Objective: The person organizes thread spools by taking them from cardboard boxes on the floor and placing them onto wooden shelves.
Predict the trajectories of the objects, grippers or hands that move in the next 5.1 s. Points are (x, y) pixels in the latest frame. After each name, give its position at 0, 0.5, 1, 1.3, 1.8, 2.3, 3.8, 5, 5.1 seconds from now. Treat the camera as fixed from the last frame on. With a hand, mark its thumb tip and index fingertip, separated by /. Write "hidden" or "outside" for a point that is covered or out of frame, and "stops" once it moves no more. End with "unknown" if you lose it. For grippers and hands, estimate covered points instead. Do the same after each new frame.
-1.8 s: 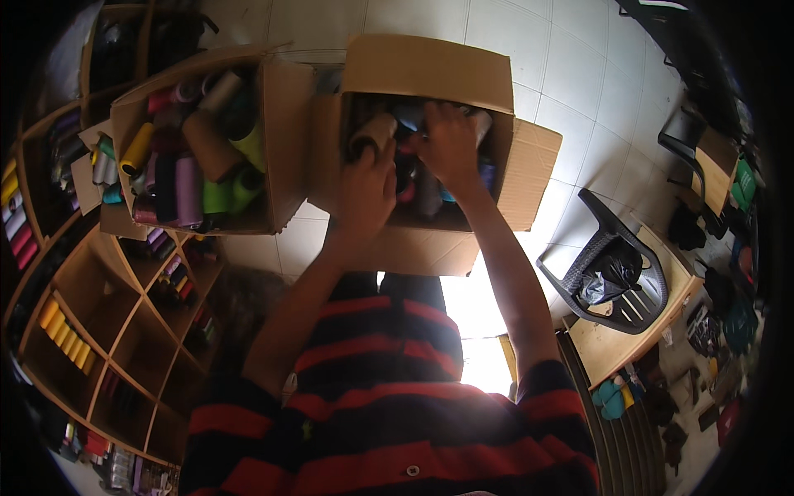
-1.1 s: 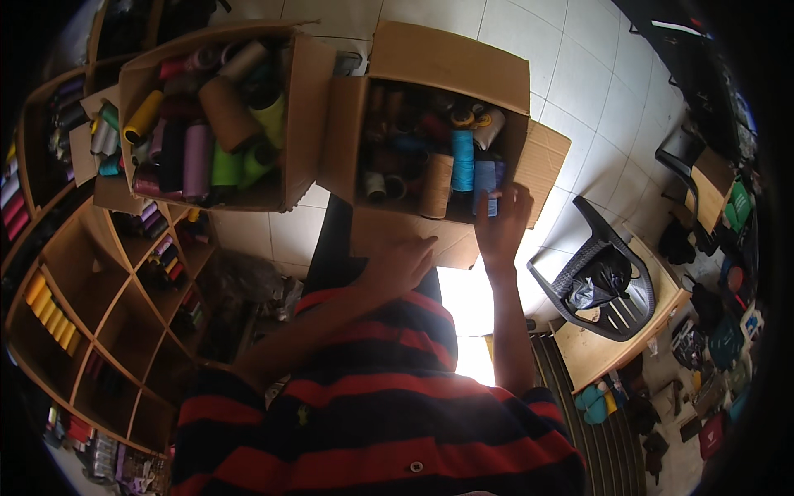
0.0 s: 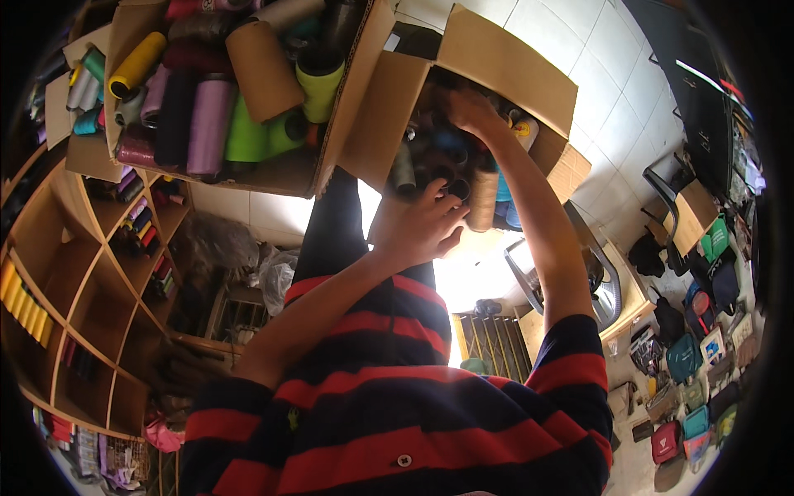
black thread spool: hidden (477, 154) (539, 174) (558, 240) (577, 311) (595, 377) (590, 346) (535, 347) (518, 346)
tan thread spool: (483, 198) (483, 198) (483, 198) (499, 194) (488, 152) (462, 118) hidden (445, 123) (445, 123)
turquoise thread spool: (504, 186) (504, 186) (504, 186) (509, 167) (490, 147) (490, 147) hidden hidden hidden
left hand: (456, 230)/(466, 210) (444, 195)/(463, 176) (445, 142)/(464, 125) (469, 179)/(493, 147) (439, 155)/(465, 119) (431, 156)/(473, 117) (434, 182)/(448, 170) (455, 311)/(466, 277) (458, 331)/(469, 296)
right hand: (443, 107)/(439, 99) (494, 154)/(492, 139) (539, 208)/(548, 175) (551, 268)/(550, 230) (581, 323)/(573, 302) (597, 388)/(596, 370) (602, 347)/(600, 333) (516, 364)/(523, 332) (493, 363)/(505, 331)

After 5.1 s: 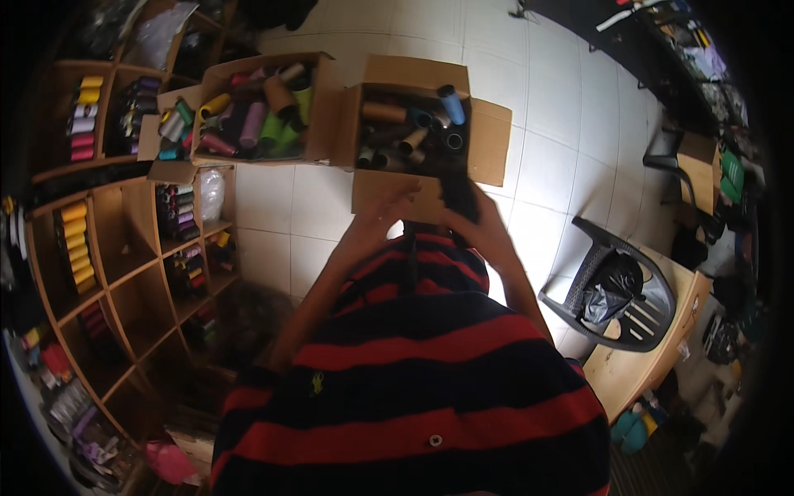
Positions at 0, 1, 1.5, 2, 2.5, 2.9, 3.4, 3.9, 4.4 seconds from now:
black thread spool: (458, 201) (252, 342) (206, 340) (180, 280) (150, 259) (146, 260) (142, 290) (108, 291) (107, 306)
left hand: (405, 211)/(408, 184) (249, 349)/(248, 332) (191, 339)/(209, 331) (167, 283)/(185, 274) (138, 260)/(149, 256) (138, 261)/(142, 258) (135, 286)/(138, 280) (101, 294)/(106, 279) (106, 318)/(107, 301)
right hand: (437, 217)/(441, 193) (208, 358)/(214, 356) (260, 255)/(269, 256) (220, 273)/(229, 273) (158, 268)/(166, 266) (129, 272)/(134, 269) (142, 273)/(150, 266) (112, 247)/(117, 239) (105, 297)/(107, 290)

